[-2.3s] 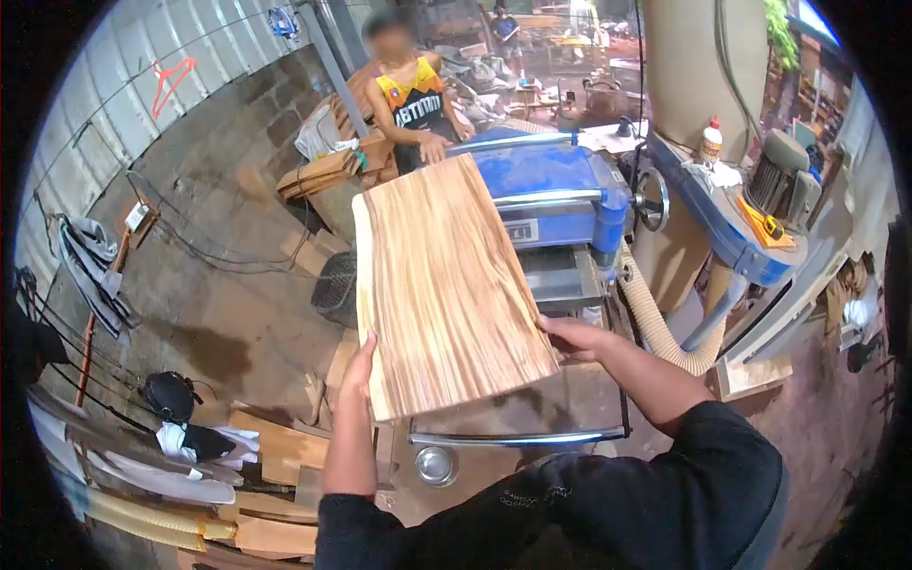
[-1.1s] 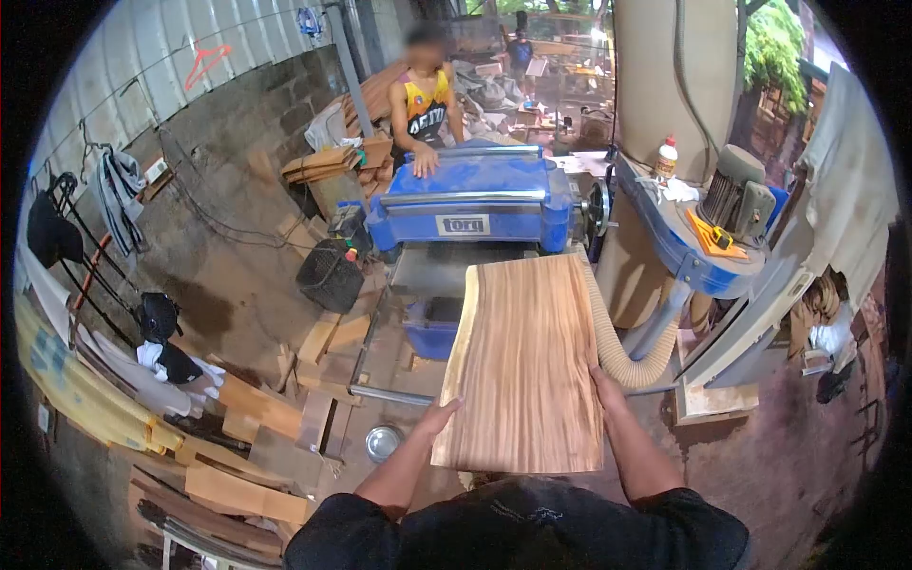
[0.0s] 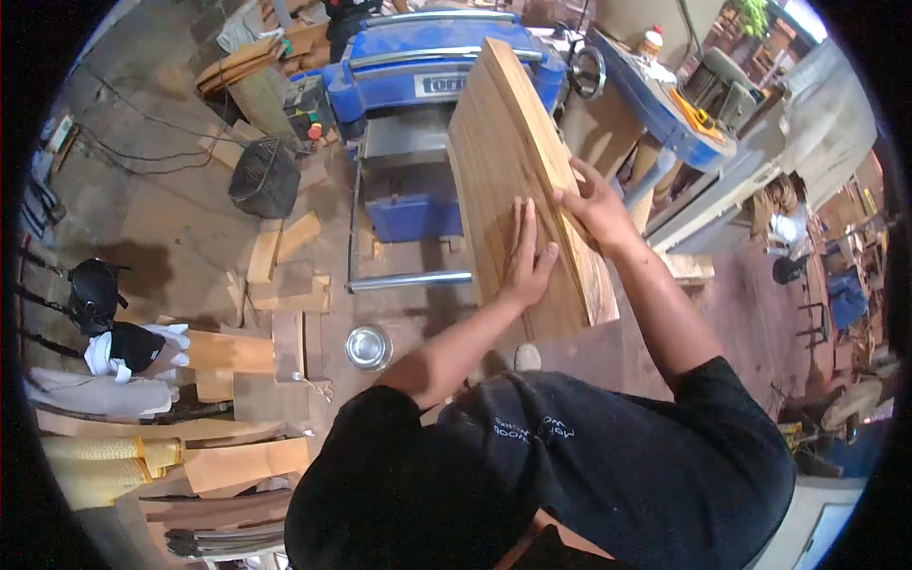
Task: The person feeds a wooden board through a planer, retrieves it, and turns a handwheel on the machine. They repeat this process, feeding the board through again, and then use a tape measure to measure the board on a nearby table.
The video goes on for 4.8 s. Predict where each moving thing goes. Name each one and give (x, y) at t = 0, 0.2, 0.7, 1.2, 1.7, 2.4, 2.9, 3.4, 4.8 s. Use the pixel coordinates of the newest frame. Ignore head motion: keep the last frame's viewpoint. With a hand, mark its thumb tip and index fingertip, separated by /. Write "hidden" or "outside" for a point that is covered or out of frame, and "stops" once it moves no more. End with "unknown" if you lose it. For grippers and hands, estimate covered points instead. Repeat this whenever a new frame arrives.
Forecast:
live-edge wooden board: (522, 182) (510, 189) (437, 216) (448, 199) (476, 136) (463, 135) (466, 129) (470, 109) (526, 105)
left hand: (554, 246)/(525, 206) (528, 293)/(506, 247) (364, 206)/(371, 215) (376, 231)/(387, 235) (404, 196)/(411, 212) (396, 215)/(398, 232) (413, 180)/(393, 189) (443, 196)/(428, 176) (500, 275)/(484, 265)
right hand: (555, 192)/(567, 159) (543, 179)/(550, 164) (472, 261)/(478, 244) (510, 221)/(500, 231) (521, 183)/(523, 203) (523, 184)/(519, 202) (519, 178)/(528, 191) (554, 235)/(567, 222) (560, 239)/(564, 238)

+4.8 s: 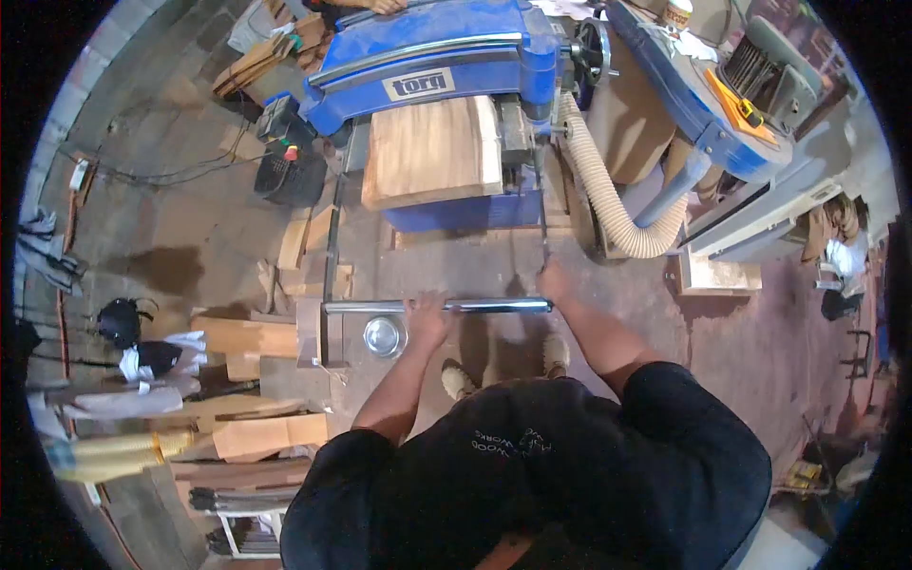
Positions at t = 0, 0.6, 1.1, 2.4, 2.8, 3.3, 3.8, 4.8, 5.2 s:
left hand: (459, 311)/(447, 296) (475, 317)/(445, 299) (485, 318)/(458, 296) (482, 311)/(459, 291) (481, 313)/(460, 291) (482, 312)/(460, 290) (483, 311)/(461, 292) (478, 295)/(474, 295) (472, 288)/(460, 286)
right hand: (544, 265)/(553, 262) (611, 290)/(616, 297) (550, 317)/(541, 280) (545, 317)/(538, 285) (546, 317)/(539, 285) (546, 317)/(541, 289) (548, 317)/(538, 284) (536, 309)/(538, 282) (572, 224)/(567, 220)

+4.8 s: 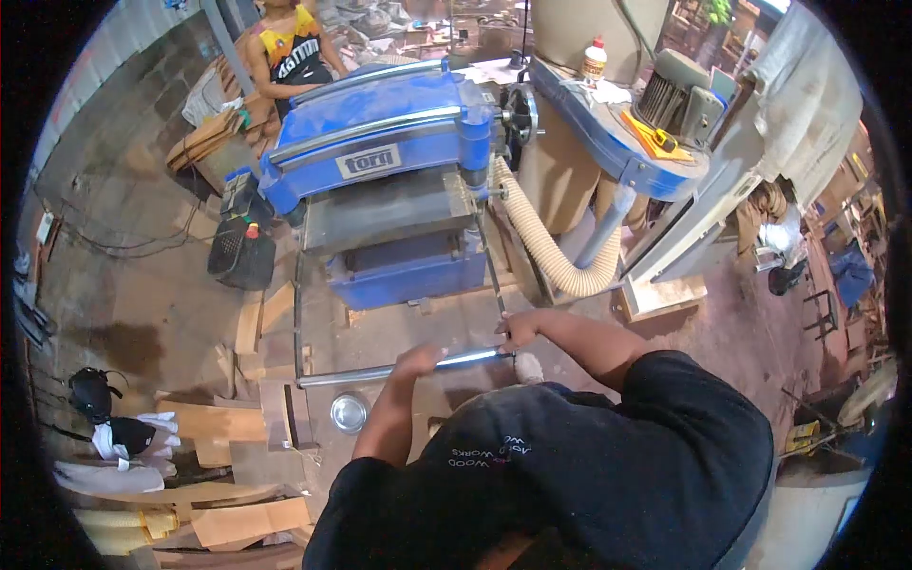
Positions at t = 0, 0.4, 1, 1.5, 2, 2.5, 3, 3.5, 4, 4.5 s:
left hand: (447, 350)/(442, 352) (439, 346)/(427, 347) (470, 336)/(458, 338) stops
right hand: (501, 354)/(499, 331) (521, 273)/(516, 271) (536, 142)/(531, 125) stops

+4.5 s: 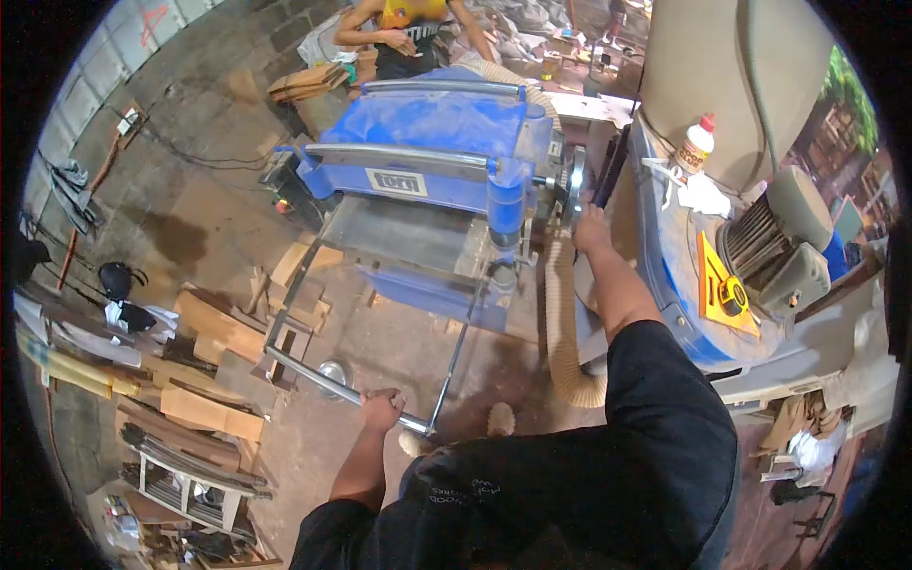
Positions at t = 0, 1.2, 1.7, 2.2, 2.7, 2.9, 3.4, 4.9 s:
left hand: (403, 399)/(397, 393) (405, 401)/(397, 394) (404, 400)/(397, 394) (402, 402)/(395, 395) (403, 399)/(396, 392) (402, 392)/(395, 386) (394, 394)/(395, 380) (369, 390)/(369, 380)
right hand: (579, 233)/(585, 203) (583, 228)/(588, 205) (582, 228)/(586, 209) (589, 225)/(592, 216) (595, 172)/(613, 152) (559, 243)/(578, 220) (450, 362)/(469, 336) (417, 347)/(430, 325)

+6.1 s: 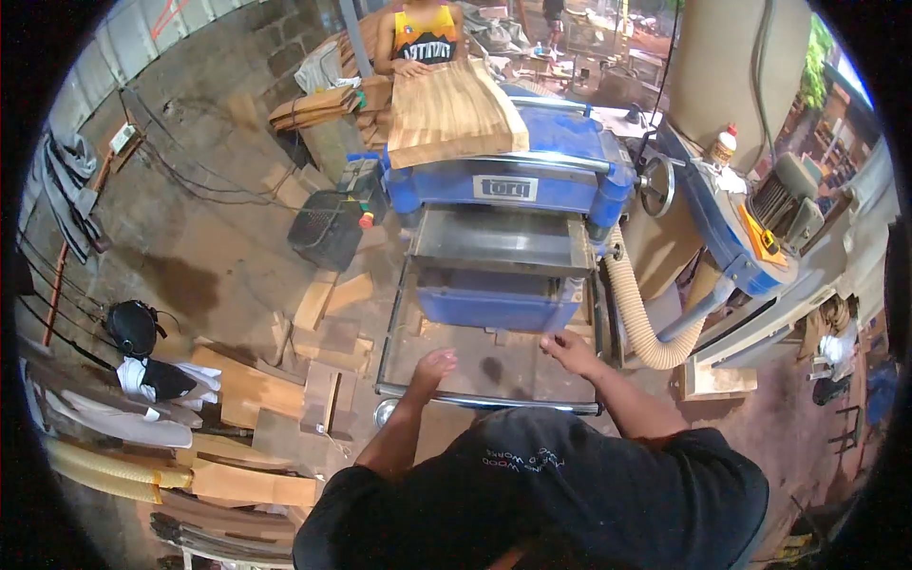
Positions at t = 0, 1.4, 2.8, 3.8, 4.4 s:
live-edge wooden board: (452, 111) (427, 256) (503, 312) (501, 276) (503, 263)
left hand: (450, 358)/(453, 352) (350, 298)/(369, 300) (445, 374)/(439, 372) (485, 371)/(464, 344) (498, 364)/(474, 330)
right hand: (544, 343)/(546, 344) (531, 262)/(514, 273) (568, 362)/(570, 369) (556, 379)/(570, 346) (561, 382)/(570, 340)

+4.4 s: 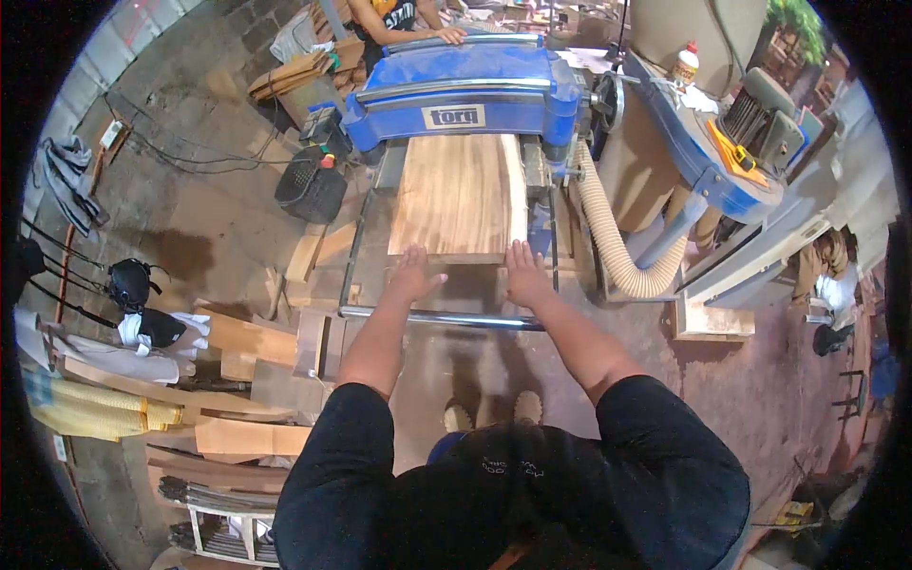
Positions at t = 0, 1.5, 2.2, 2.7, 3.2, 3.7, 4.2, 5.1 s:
live-edge wooden board: (459, 188) (470, 158) stops
left hand: (444, 276)/(421, 246) (484, 449)/(473, 427) (462, 399)/(460, 381) (438, 382)/(426, 364) (522, 416)/(500, 407) (524, 461)/(502, 457) (526, 461)/(513, 456) (563, 458)/(545, 455)
right hand: (506, 291)/(512, 248) (617, 415)/(622, 398) (598, 443)/(607, 439) (608, 392)/(619, 379) (638, 354)/(638, 345) (612, 366)/(607, 349) (645, 383)/(642, 365) (657, 366)/(653, 352)

